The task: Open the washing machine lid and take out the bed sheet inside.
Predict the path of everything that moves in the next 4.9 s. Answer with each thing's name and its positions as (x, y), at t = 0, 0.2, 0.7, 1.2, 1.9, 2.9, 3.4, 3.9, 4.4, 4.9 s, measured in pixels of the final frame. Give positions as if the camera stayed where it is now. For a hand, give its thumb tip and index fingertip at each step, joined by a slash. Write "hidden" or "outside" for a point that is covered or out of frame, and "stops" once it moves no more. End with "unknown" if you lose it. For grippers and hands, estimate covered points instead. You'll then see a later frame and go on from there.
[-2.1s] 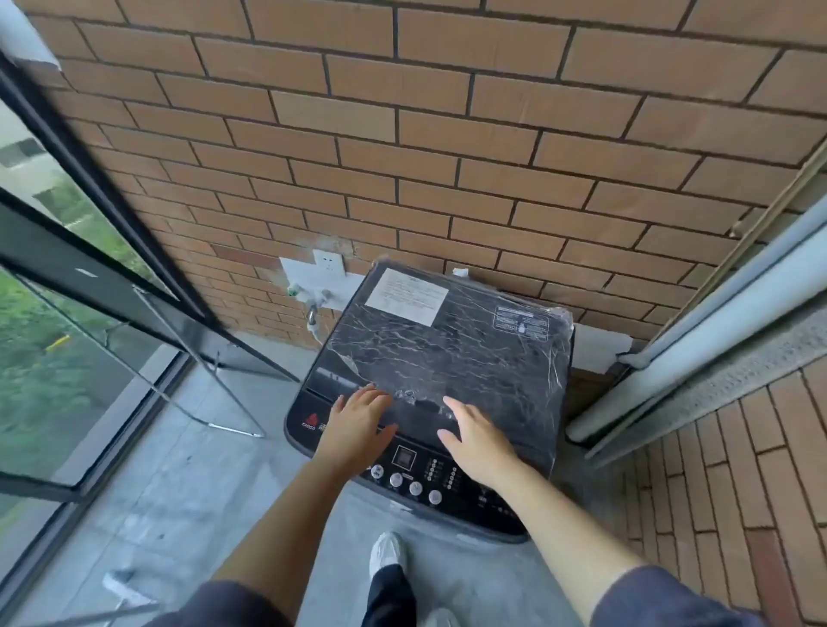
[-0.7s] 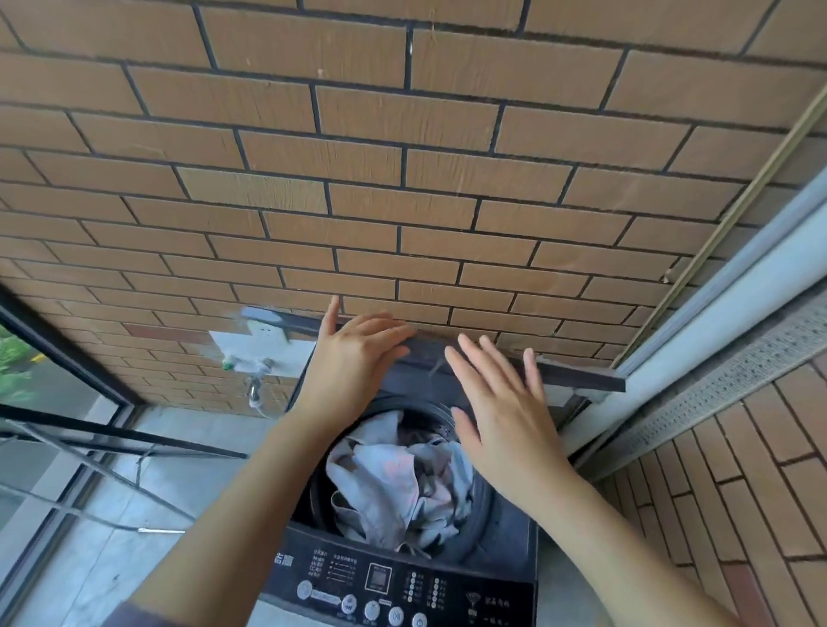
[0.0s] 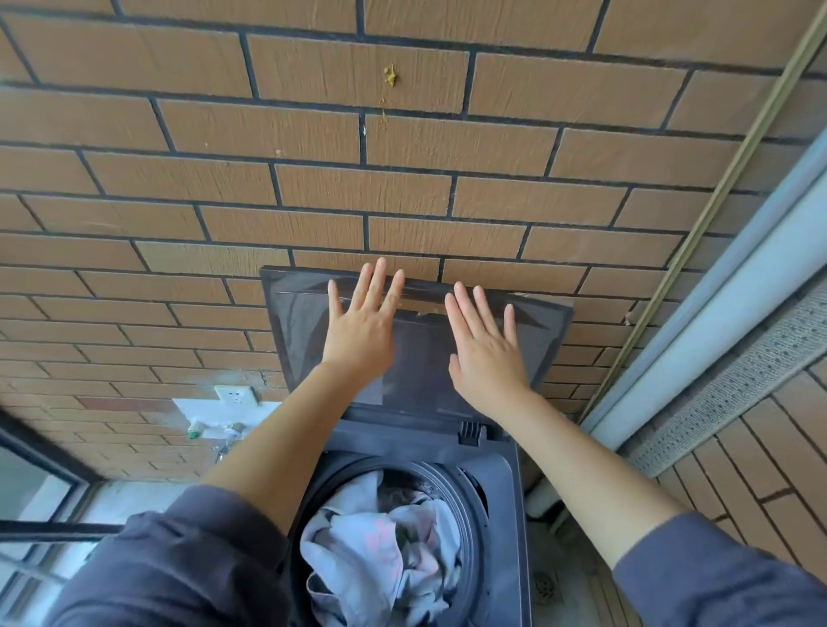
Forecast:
pale floral bed sheet: (381, 549) (381, 549) (381, 549) (381, 549) (380, 559) (374, 550) (365, 456) (352, 524) (348, 529) (335, 438)
left hand: (382, 325)/(395, 266) (385, 321)/(395, 262) (382, 340)/(389, 277) (352, 479)/(363, 428) (367, 575)/(369, 508) (348, 510)/(346, 504) (356, 368)/(365, 332) (271, 490)/(280, 421) (394, 431)/(389, 405) (345, 327)/(346, 304)
right hand: (456, 350)/(452, 291) (459, 340)/(453, 283) (464, 359)/(457, 302) (436, 482)/(431, 427) (390, 590)/(399, 522) (420, 565)/(423, 560) (353, 524)/(368, 487) (407, 430)/(392, 423) (362, 422)/(371, 341) (362, 501)/(369, 476)

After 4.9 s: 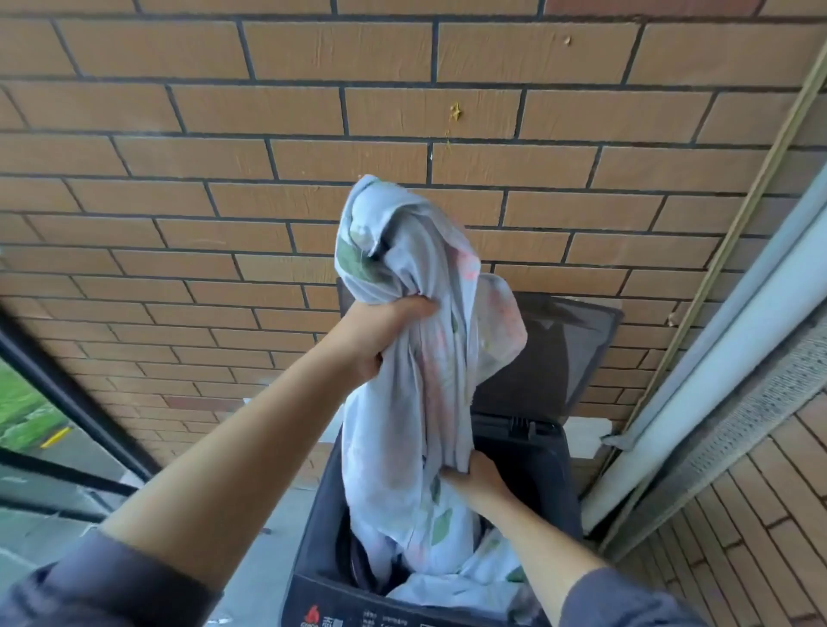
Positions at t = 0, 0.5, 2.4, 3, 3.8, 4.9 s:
dark translucent washing machine lid: (536, 359) (536, 359) (536, 359) (536, 359) (477, 369) (463, 488)
pale floral bed sheet: (420, 401) (424, 444) (420, 448) (394, 472) (375, 549) hidden
left hand: (434, 304)/(434, 286) (374, 387)/(327, 377) (457, 360)/(451, 357) (363, 266)/(314, 224) (281, 386)/(209, 313) unknown
right hand: (431, 472)/(435, 452) (501, 338)/(487, 343) (482, 237)/(459, 198) (443, 282)/(443, 248) (493, 311)/(479, 293) outside

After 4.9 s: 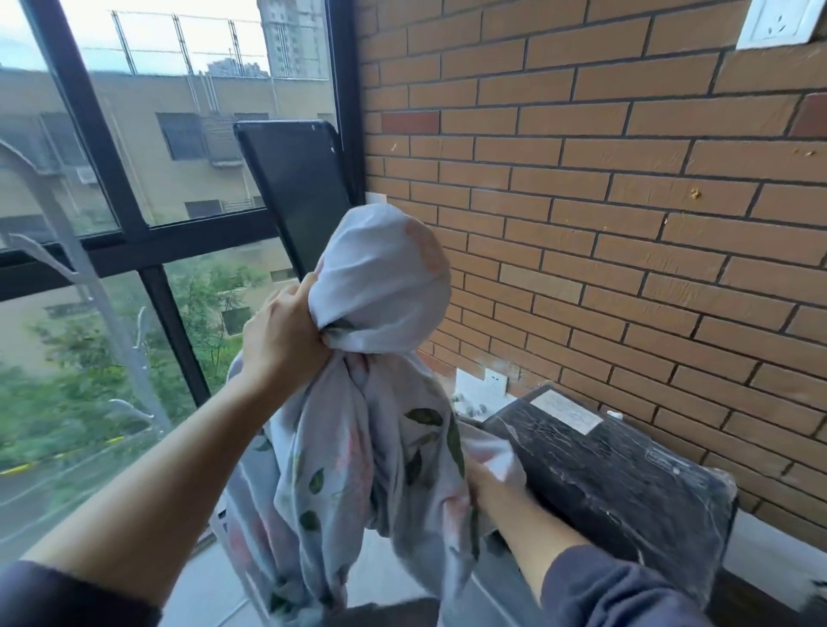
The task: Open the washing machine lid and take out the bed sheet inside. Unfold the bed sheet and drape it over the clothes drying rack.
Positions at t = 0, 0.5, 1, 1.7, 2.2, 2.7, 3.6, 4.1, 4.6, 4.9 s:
pale floral bed sheet: (368, 433) (235, 453) (197, 490) (310, 512) (392, 498) (388, 502) outside outside outside outside
left hand: (334, 322)/(327, 266) (205, 318)/(187, 259) (111, 359)/(85, 305) (284, 389)/(264, 340) (365, 416)/(355, 374) (355, 418)/(338, 376) (10, 577)/outside outside outside unknown

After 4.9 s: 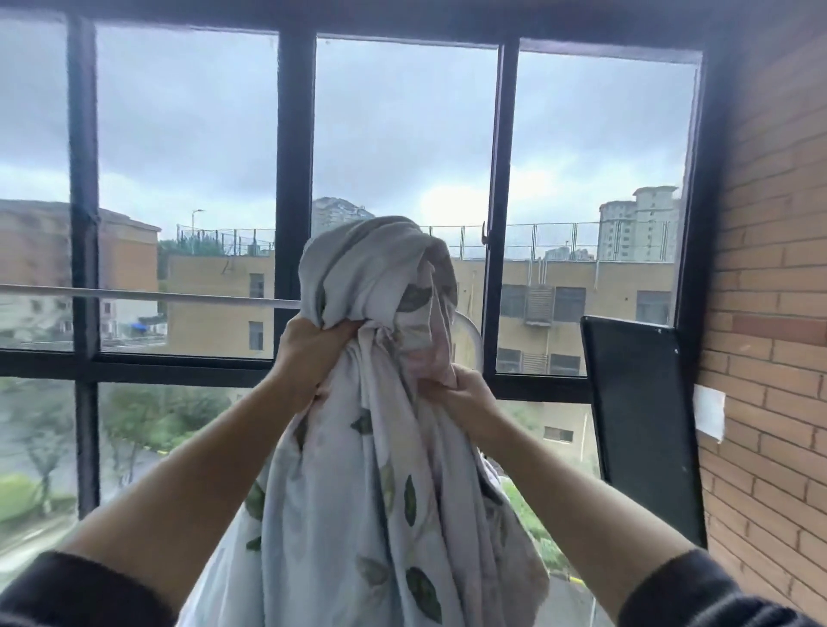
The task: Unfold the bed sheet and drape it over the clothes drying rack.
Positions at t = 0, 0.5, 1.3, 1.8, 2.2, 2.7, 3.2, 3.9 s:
pale floral bed sheet: (375, 446) (362, 339) (389, 346) (377, 352) (376, 371) (371, 367) (371, 357) (354, 363)
left hand: (364, 318)/(351, 319) (336, 250)/(336, 255) (365, 293)/(364, 301) (356, 271)/(351, 279) (349, 311)/(332, 293) (354, 281)/(351, 284) (349, 283)/(340, 291) (336, 319)/(323, 294)
right hand: (413, 388)/(420, 386) (414, 258)/(410, 258) (420, 306)/(425, 311) (378, 288)/(389, 307) (399, 295)/(413, 300) (408, 296)/(407, 307) (404, 252)/(405, 271) (384, 300)/(393, 278)

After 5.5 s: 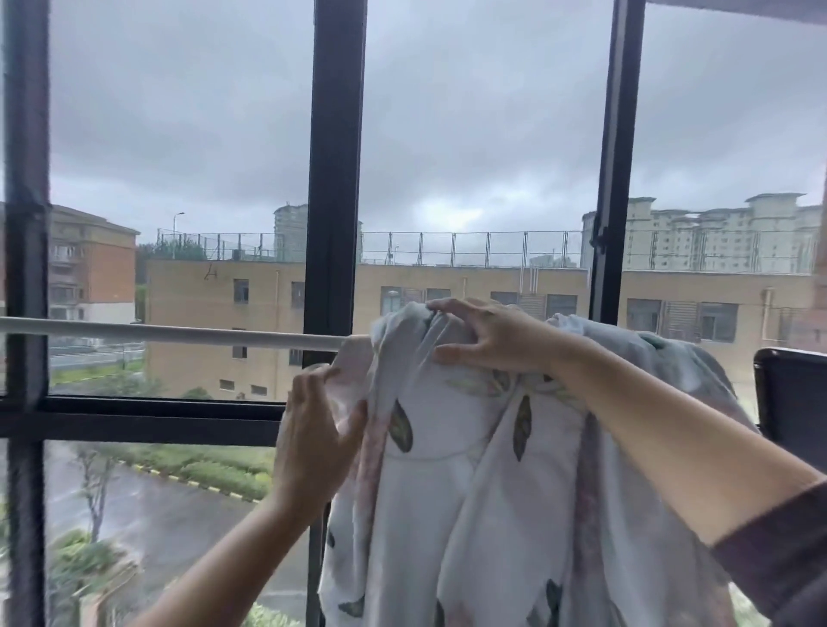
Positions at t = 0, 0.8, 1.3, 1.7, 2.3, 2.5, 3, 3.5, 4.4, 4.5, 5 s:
pale floral bed sheet: (517, 472) (520, 493) (523, 507) (443, 493) (477, 484) (420, 475) (388, 475) (443, 472) (533, 483) (543, 482) (517, 492)

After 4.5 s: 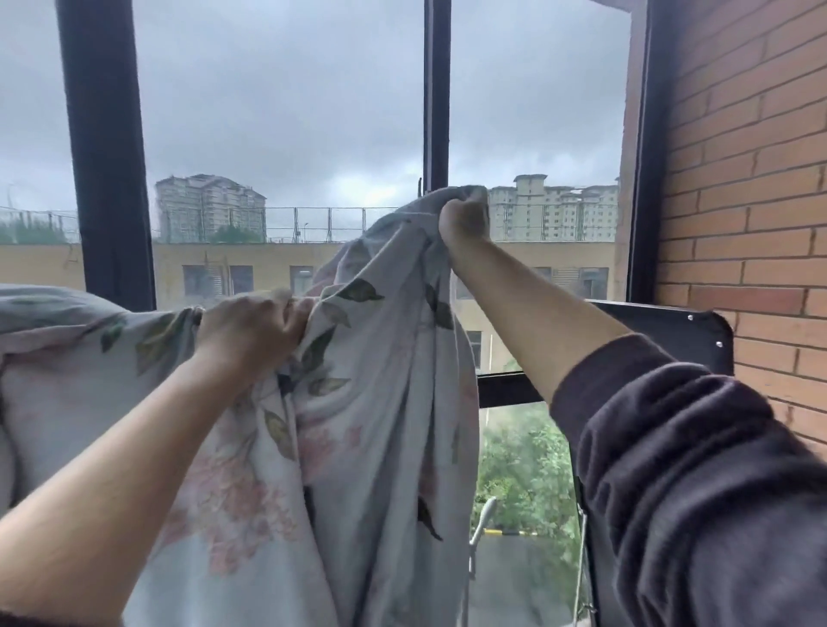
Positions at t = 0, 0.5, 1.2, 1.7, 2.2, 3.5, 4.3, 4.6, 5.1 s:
pale floral bed sheet: (265, 452) (228, 469) (240, 441) (238, 456) (250, 454) (185, 454) (151, 443) (154, 451) (215, 464)
left hand: (309, 292)/(282, 311) (292, 282)/(287, 303) (281, 283)/(262, 300) (332, 289)/(310, 318) (339, 288)/(314, 294) (182, 285)/(179, 302) (188, 284)/(177, 303) (199, 286)/(190, 300) (322, 323)/(312, 292)
right hand: (455, 213)/(453, 200) (379, 287)/(389, 297) (378, 295)/(383, 305) (418, 333)/(428, 349) (372, 298)/(371, 303) (282, 311)/(300, 330) (255, 278)/(281, 309) (272, 272)/(296, 303) (440, 341)/(445, 331)

